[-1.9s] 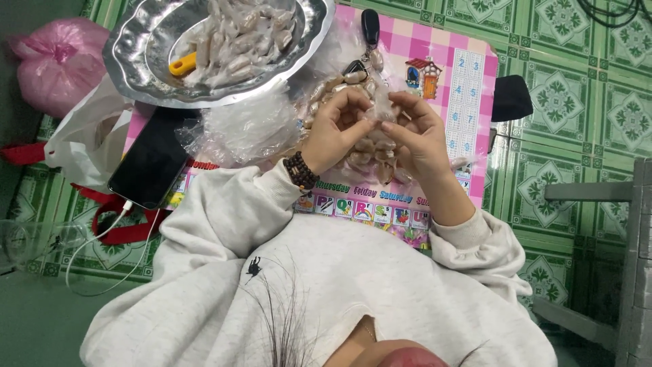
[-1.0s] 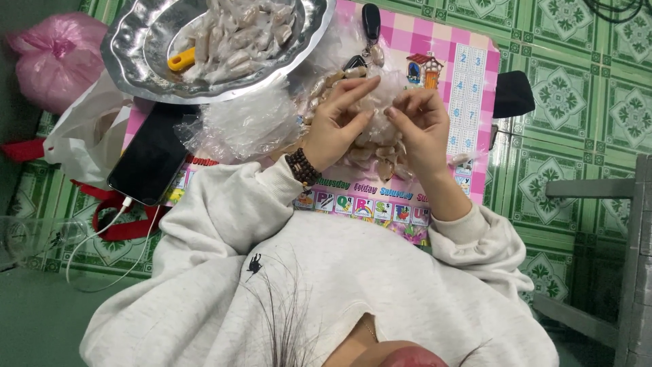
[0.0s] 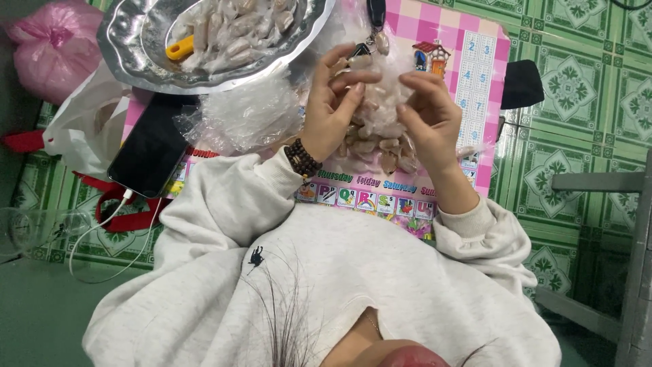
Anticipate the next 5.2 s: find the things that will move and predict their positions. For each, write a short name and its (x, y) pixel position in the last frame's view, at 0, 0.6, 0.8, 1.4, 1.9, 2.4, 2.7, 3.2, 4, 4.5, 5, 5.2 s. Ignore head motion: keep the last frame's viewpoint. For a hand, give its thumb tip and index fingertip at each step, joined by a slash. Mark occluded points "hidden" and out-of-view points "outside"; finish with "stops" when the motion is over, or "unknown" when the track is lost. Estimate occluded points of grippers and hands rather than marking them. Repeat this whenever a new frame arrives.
clear plastic wrapper: (379, 100) (379, 95) (381, 95) (383, 93) (381, 95) (384, 91) (390, 90) (288, 69) (275, 117) (263, 127) (252, 123) (253, 122)
left hand: (362, 91)/(351, 45) (361, 109)/(377, 58) (370, 121)/(378, 50) (370, 109)/(373, 48) (368, 116)/(374, 50) (368, 116)/(371, 49) (367, 119)/(373, 42) (264, 101)/(222, 24) (263, 123)/(259, 107) (268, 153)/(250, 110) (270, 144)/(235, 100) (272, 146)/(237, 106)
right hand: (398, 108)/(404, 79) (393, 108)/(403, 71) (396, 110)/(408, 66) (409, 111)/(414, 68) (397, 113)/(404, 76) (405, 106)/(419, 65) (414, 106)/(427, 65) (348, 55)/outside (289, 100)/(262, 78) (294, 124)/(290, 119) (276, 132)/(256, 106) (274, 129)/(252, 103)

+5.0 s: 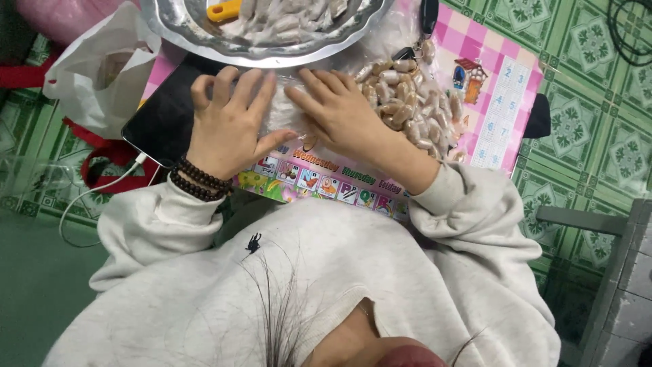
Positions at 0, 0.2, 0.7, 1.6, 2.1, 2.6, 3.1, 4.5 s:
clear plastic candy wrapper: hidden hidden hidden hidden (450, 134) (427, 120) (424, 129) (418, 118)
left hand: (298, 129)/(272, 77) (299, 132)/(271, 83) (280, 113)/(268, 79) (343, 113)/(323, 49) (434, 152)/(443, 93) (421, 135)/(420, 122) (416, 123)/(417, 120) (403, 121)/(433, 101)
right hand: (304, 118)/(290, 87) (301, 114)/(285, 83) (299, 110)/(284, 77) (457, 192)/(479, 157) (469, 128)/(469, 124) (433, 133)/(446, 109) (432, 141)/(453, 126) (433, 134)/(436, 106)

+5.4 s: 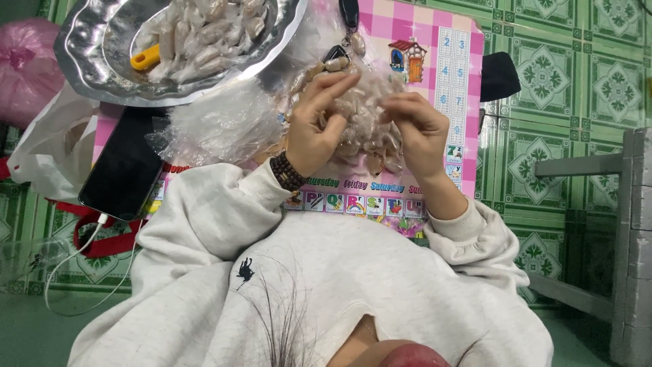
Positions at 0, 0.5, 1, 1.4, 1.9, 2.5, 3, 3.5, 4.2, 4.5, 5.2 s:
clear plastic candy wrapper: (367, 110) (366, 107) (366, 101) (374, 96) (377, 106) (378, 107) (390, 101) (412, 98) (386, 110) (387, 110) (455, 73)
left hand: (337, 117)/(359, 76) (337, 111)/(355, 69) (343, 114)/(358, 78) (369, 123)/(353, 75) (370, 125)/(358, 78) (369, 131)/(372, 91) (366, 117)/(369, 76) (358, 101)/(369, 75) (363, 124)/(374, 73) (360, 121)/(375, 77) (374, 130)/(372, 80)
right hand: (390, 105)/(383, 106) (394, 102)/(398, 80) (385, 119)/(382, 101) (376, 129)/(368, 117) (384, 133)/(379, 133) (384, 141)/(376, 137) (401, 124)/(398, 115) (428, 103)/(441, 94) (409, 109)/(417, 79) (415, 109)/(420, 77) (454, 85)/(462, 63)

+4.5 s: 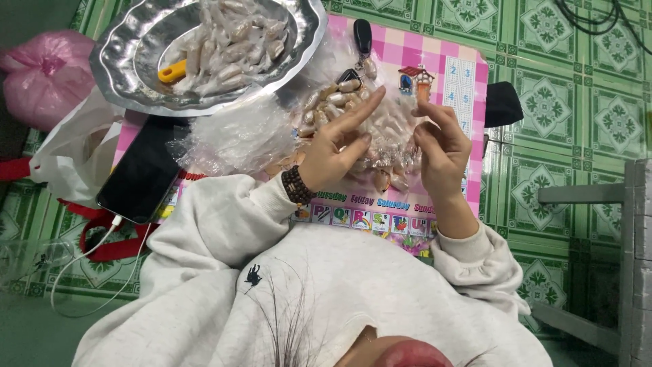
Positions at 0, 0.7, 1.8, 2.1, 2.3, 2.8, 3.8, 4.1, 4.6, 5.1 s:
clear plastic candy wrapper: (392, 127) (455, 97) (451, 100) (419, 105) (411, 105) (404, 109) (435, 94) (441, 90) (423, 92) (391, 120)
left hand: (367, 137)/(382, 97) (379, 146)/(378, 100) (378, 170)/(401, 150) (384, 166)/(404, 152) (384, 165)/(405, 150) (381, 159)/(388, 121) (418, 91)/(422, 84) (414, 93)/(413, 93) (419, 104)/(418, 82) (392, 118)/(398, 100)
right hand: (418, 128)/(423, 99) (454, 107)/(461, 88) (442, 110)/(445, 91) (428, 109)/(417, 105) (408, 111)/(414, 106) (403, 110)/(407, 106) (446, 92)/(438, 93) (449, 91)/(443, 95) (426, 104)/(429, 98) (392, 132)/(399, 124)

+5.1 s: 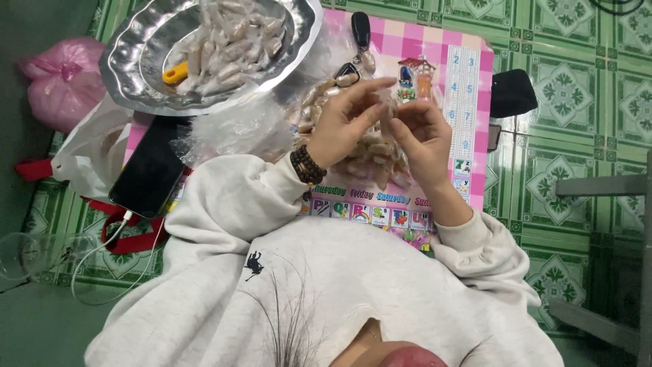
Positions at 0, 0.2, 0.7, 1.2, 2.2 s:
clear plastic candy wrapper: (388, 108) (389, 107) (388, 114) (372, 118) (391, 111)
left hand: (388, 105)/(394, 86) (395, 122)/(389, 70) (381, 117)/(370, 67) (361, 114)/(364, 70) (386, 123)/(383, 69)
right hand: (390, 120)/(398, 112) (392, 121)/(396, 120) (404, 117)/(410, 118) (394, 128)/(379, 125) (400, 130)/(411, 95)

